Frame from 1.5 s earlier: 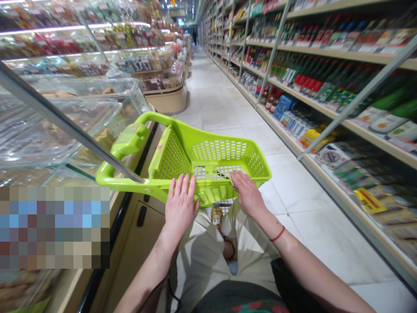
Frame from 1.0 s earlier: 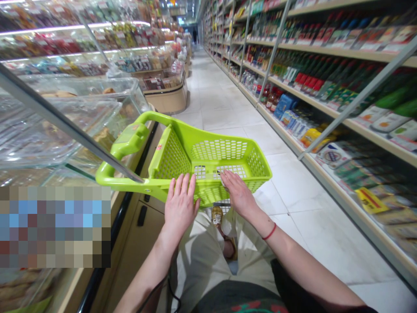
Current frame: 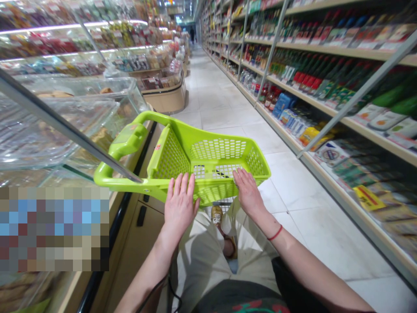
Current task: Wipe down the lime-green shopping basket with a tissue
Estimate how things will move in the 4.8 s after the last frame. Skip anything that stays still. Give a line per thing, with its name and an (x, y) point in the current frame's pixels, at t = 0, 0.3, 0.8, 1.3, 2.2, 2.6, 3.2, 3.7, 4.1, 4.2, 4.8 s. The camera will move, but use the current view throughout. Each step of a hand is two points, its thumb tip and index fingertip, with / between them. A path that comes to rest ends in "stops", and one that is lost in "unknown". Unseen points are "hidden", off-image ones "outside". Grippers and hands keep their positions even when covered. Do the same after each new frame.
small white tissue: (235, 175) (216, 174) (243, 175) (238, 174) (250, 177) (242, 174) (260, 176) (251, 177) (253, 175) (248, 175) (256, 175)
right hand: (243, 187)/(231, 172) (230, 189)/(214, 175) (249, 188)/(238, 170) (249, 187)/(236, 172) (256, 185)/(247, 169) (248, 183)/(240, 169) (262, 180)/(257, 167) (254, 181)/(246, 170) (256, 180)/(249, 168) (252, 181)/(244, 169) (258, 179)/(252, 168)

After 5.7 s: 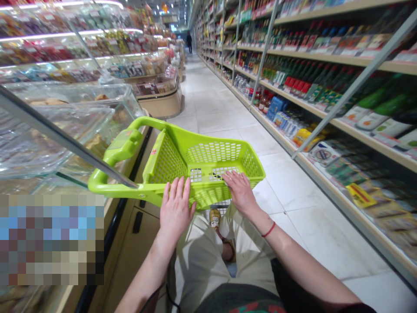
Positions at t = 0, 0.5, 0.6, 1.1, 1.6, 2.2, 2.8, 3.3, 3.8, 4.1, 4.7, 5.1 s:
small white tissue: (225, 177) (246, 180) (241, 178) (197, 181) (203, 180) (217, 179) (209, 180) (210, 179) (236, 179) (222, 179) (251, 179) (258, 176)
right hand: (232, 186)/(221, 175) (249, 184)/(241, 173) (245, 184)/(236, 173) (206, 190)/(195, 178) (211, 190)/(201, 177) (225, 188)/(214, 175) (216, 188)/(205, 177) (217, 189)/(206, 176) (243, 187)/(232, 174) (233, 187)/(221, 176) (254, 183)/(246, 173) (261, 181)/(254, 173)

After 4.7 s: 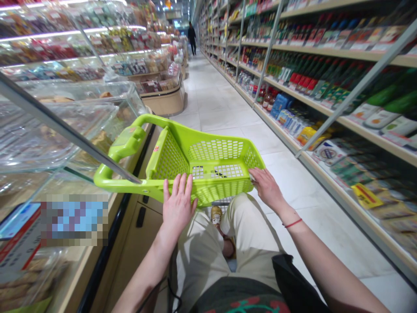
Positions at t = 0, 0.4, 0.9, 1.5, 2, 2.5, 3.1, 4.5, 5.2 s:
lime-green shopping basket cart: (194, 161) (196, 160) (205, 155) (209, 147) (203, 143) (197, 148) (195, 152) (198, 156) (198, 155)
small white tissue: (252, 177) (260, 174) (267, 172) (247, 175) (219, 182) (223, 181) (193, 196) (199, 200) (207, 199)
left hand: (195, 196)/(191, 175) (197, 196)/(194, 174) (203, 187)/(201, 165) (230, 191)/(230, 168) (210, 190)/(216, 166) (194, 195)/(201, 177) (193, 202)/(189, 186) (198, 212)/(195, 194) (206, 219)/(204, 198)
right hand: (256, 181)/(248, 171) (263, 179)/(256, 171) (270, 177)/(262, 169) (252, 183)/(243, 172) (223, 184)/(215, 178) (228, 183)/(220, 179) (196, 198)/(189, 189) (207, 207)/(196, 198) (217, 209)/(203, 196)

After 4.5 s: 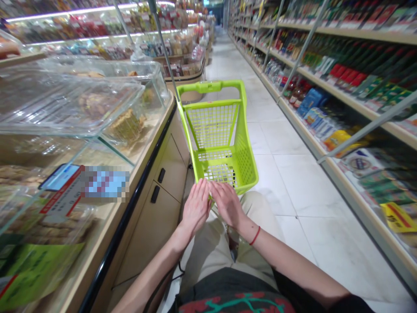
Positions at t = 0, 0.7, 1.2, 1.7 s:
small white tissue: (211, 187) (220, 188) (245, 185) (228, 187)
left hand: (209, 199)/(209, 181) (215, 206)/(216, 186) stops
right hand: (218, 195)/(208, 184) (228, 199)/(216, 184) (252, 193)/(241, 178) (236, 196)/(223, 185)

